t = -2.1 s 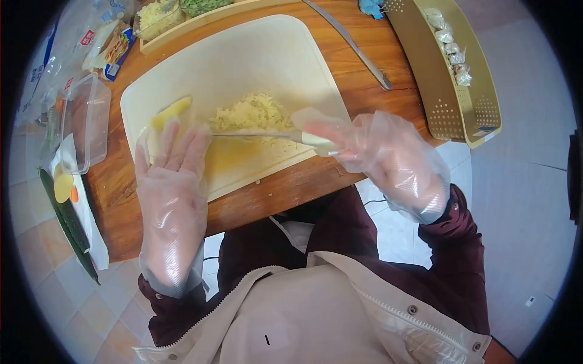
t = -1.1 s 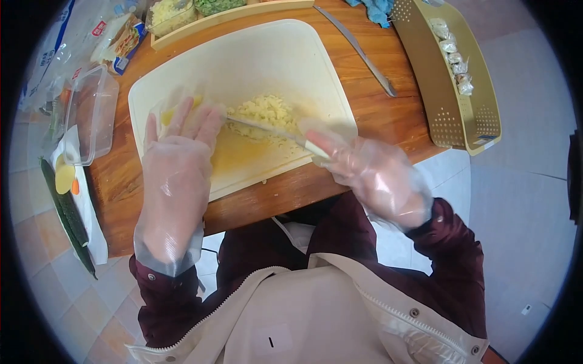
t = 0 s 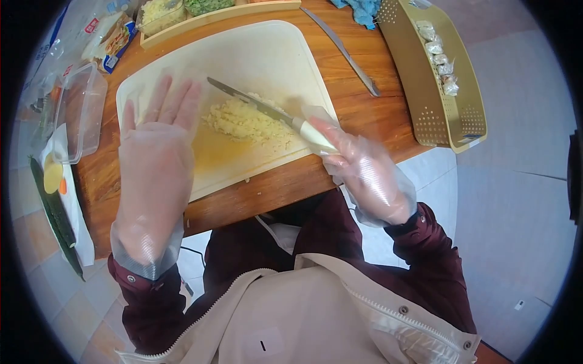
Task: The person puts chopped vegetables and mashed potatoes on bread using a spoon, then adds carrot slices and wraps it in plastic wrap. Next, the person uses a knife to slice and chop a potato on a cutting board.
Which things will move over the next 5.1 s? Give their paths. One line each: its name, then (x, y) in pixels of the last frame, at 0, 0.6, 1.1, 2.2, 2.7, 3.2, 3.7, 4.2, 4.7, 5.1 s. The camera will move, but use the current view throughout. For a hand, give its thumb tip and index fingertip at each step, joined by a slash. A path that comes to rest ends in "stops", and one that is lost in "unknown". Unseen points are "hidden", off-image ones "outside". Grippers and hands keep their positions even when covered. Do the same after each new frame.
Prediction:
kitchen knife with white handle: (278, 115) (290, 117) (288, 124) (296, 135) (294, 137) (292, 133) (317, 139) (337, 149) (276, 166) (271, 146)
left hand: (174, 129)/(193, 84) (203, 99)/(238, 69) (205, 94)/(242, 66) (301, 188)/(292, 119) unknown
right hand: (329, 156)/(316, 119) (338, 171)/(325, 125) (318, 180)/(316, 140) (345, 171)/(327, 132) (341, 169)/(324, 126) (347, 175)/(332, 135) (375, 176)/(363, 142) (402, 184)/(392, 157) (346, 192)/(338, 166) (330, 177)/(326, 164)

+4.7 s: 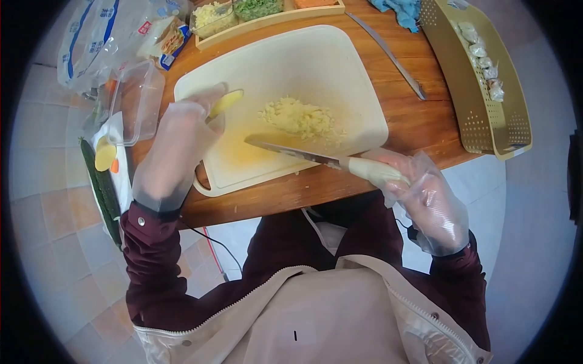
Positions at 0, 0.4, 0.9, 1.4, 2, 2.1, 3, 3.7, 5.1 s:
kitchen knife with white handle: (323, 160) (320, 142) (330, 167) (370, 186) (369, 193) (369, 193) (379, 195) (346, 215) (360, 128)
peeled potato piece: (224, 103) (215, 112) (172, 137) (186, 213) (210, 215) (213, 212) (219, 215) (233, 220) (356, 193)
left hand: (218, 120)/(224, 94) (210, 120)/(216, 110) (180, 149)/(175, 132) (185, 218)/(199, 212) (209, 218)/(216, 208) (214, 214)/(222, 204) (215, 218)/(225, 207) (221, 216)/(236, 201) (330, 199)/(339, 188)
right hand: (387, 190)/(382, 165) (373, 175)/(371, 163) (379, 182)/(381, 157) (422, 189)/(411, 176) (420, 201)/(412, 194) (421, 202)/(412, 194) (431, 212)/(421, 197) (401, 229)/(389, 215) (426, 164)/(400, 157)

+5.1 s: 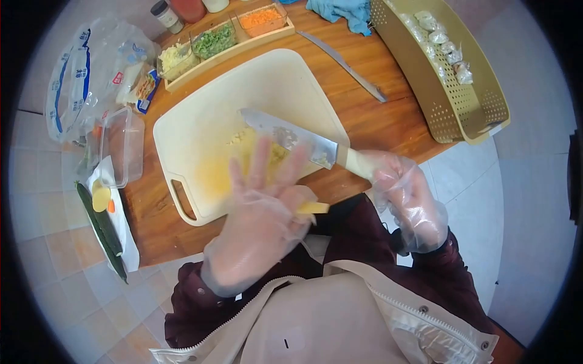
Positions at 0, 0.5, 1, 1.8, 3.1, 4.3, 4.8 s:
kitchen knife with white handle: (312, 147) (310, 136) (317, 155) (332, 138) (303, 140) (266, 167) (261, 171)
peeled potato piece: (310, 208) (342, 206) (315, 191) (219, 181) (231, 107) (236, 187) (229, 186)
left hand: (298, 215)/(304, 204) (322, 209)/(327, 199) (310, 194)/(305, 188) (235, 185)/(236, 184) (225, 125)/(235, 104) (229, 211)/(214, 189) (227, 207)/(217, 199)
right hand: (379, 169)/(359, 165) (375, 166)/(352, 156) (386, 177)/(359, 169) (394, 166)/(377, 153) (349, 176)/(337, 136) (303, 199)/(303, 175) (298, 200)/(294, 174)

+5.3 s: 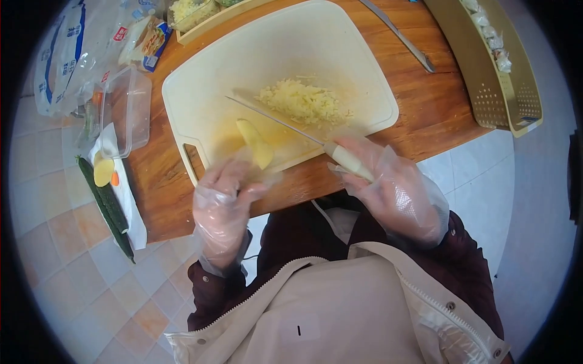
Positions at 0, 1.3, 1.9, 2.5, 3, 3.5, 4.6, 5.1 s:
kitchen knife with white handle: (302, 133) (319, 127) (303, 145) (273, 139) (273, 143) (286, 146) (266, 142) (255, 146)
peeled potato piece: (255, 143) (268, 160) (256, 140) (251, 143) stops
left hand: (257, 187)/(248, 163) (274, 181)/(269, 151) (267, 180)/(257, 154) (256, 177)/(199, 115) (266, 192)/(215, 109) (268, 186)/(223, 109) (242, 176)/(213, 112) (241, 183)/(210, 114)
right hand: (350, 175)/(345, 141) (370, 177)/(357, 130) (352, 181)/(350, 150) (336, 184)/(326, 150) (337, 194)/(331, 182) (337, 185)/(311, 140) (319, 191)/(306, 138) (305, 186)/(297, 132)

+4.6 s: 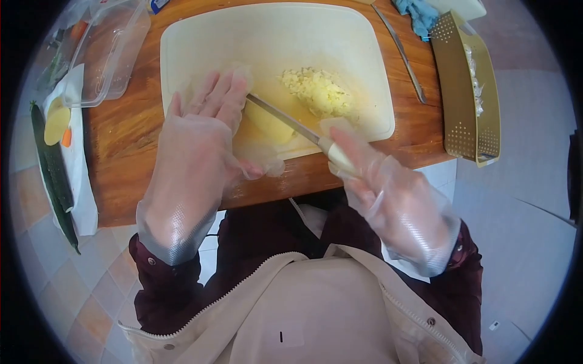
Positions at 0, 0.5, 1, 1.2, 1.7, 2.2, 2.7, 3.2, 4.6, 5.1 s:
kitchen knife with white handle: (296, 126) (291, 127) (288, 128) (288, 129) (287, 127) (288, 128) (292, 119) (291, 120) (294, 122) (282, 125)
left hand: (241, 158)/(238, 77) (237, 167)/(235, 77) (235, 167)/(241, 80) (237, 164)/(241, 80) (236, 169)/(229, 84) (231, 160)/(228, 83) (231, 162)/(233, 86) (225, 153)/(233, 78) (213, 135)/(233, 78) (239, 164)/(255, 116)
right hand: (348, 184)/(339, 132) (346, 177)/(338, 125) (342, 185)/(327, 137) (339, 182)/(325, 136) (336, 180)/(329, 127) (343, 181)/(336, 129) (346, 167)/(341, 115) (345, 175)/(329, 130) (341, 173)/(333, 121) (332, 178)/(323, 129)

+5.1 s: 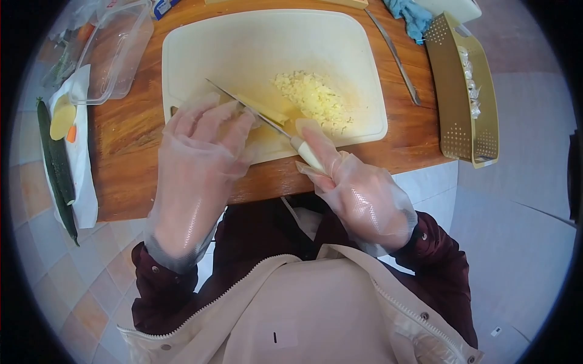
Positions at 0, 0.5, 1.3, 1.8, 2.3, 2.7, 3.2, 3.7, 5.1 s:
kitchen knife with white handle: (273, 125) (275, 123) (277, 133) (279, 130) (275, 133) (281, 127) (278, 123) (277, 130) (267, 135)
left hand: (232, 161)/(247, 115) (228, 163)/(243, 123) (202, 128)/(220, 93) (198, 126)/(215, 93) (209, 139)/(224, 108) (232, 161)/(250, 131) (204, 138)/(213, 99) (202, 118)/(216, 85) (188, 124)/(206, 86)
right hand: (321, 175)/(313, 129) (321, 172)/(318, 122) (328, 184)/(318, 129) (328, 177)/(318, 129) (316, 176)/(310, 133) (329, 171)/(324, 129) (328, 168)/(332, 134) (318, 173)/(311, 126) (311, 186)/(309, 130)

